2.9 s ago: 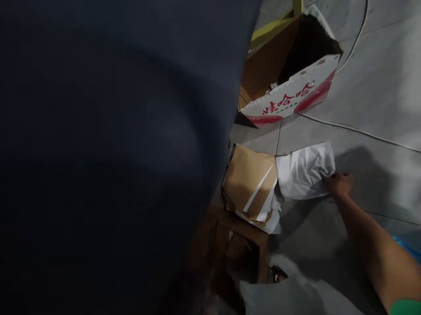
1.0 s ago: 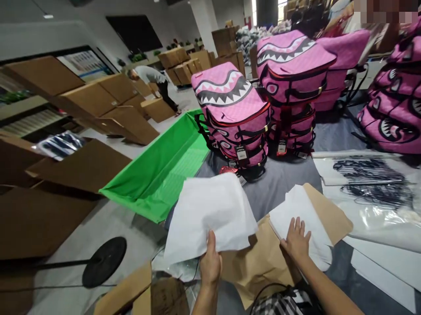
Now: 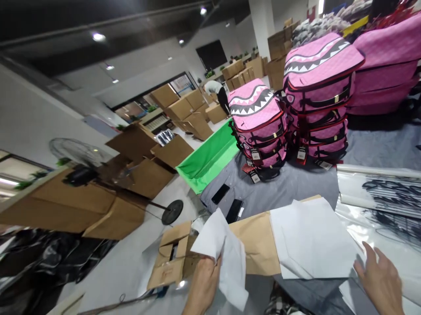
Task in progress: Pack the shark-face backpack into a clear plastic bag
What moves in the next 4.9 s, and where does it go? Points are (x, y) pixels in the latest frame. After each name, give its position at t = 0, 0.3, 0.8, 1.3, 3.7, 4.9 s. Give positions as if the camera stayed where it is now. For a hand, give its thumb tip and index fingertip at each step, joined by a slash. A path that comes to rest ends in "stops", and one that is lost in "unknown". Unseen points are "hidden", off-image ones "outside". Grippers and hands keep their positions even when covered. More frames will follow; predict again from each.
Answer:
brown kraft paper sheet: (255, 243) (255, 243) (255, 243) (255, 243) (257, 218) (252, 218)
white tissue paper sheet: (314, 238) (318, 239) (328, 235) (337, 242) (336, 257) (323, 251)
crumpled white tissue paper sheet: (222, 252) (239, 253) (276, 242) hidden hidden hidden
left hand: (223, 255)/(220, 255) (235, 251)/(236, 253) (286, 232)/(283, 213) unknown
right hand: (348, 252)/(349, 237) (293, 246)/(290, 239) (325, 247)/(328, 252) (356, 259)/(352, 246) (341, 235)/(340, 228) (310, 210)/(312, 205)

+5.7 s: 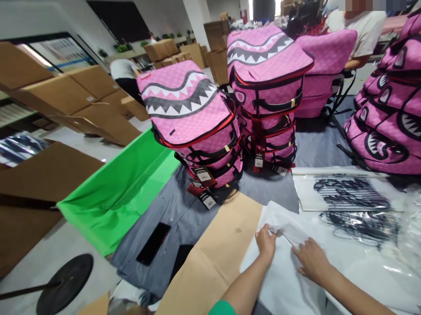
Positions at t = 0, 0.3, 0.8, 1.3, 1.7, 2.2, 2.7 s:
white tissue paper sheet: (289, 267) (288, 268) (286, 263) (283, 287) outside outside outside
left hand: (274, 234)/(274, 231) (271, 229)/(270, 229) (283, 229)/(290, 213) (284, 246)/(284, 249) outside outside outside
right hand: (300, 265)/(293, 254) (299, 246)/(293, 239) (297, 233)/(295, 218) (296, 253)/(295, 247) (372, 286)/(371, 269) outside outside

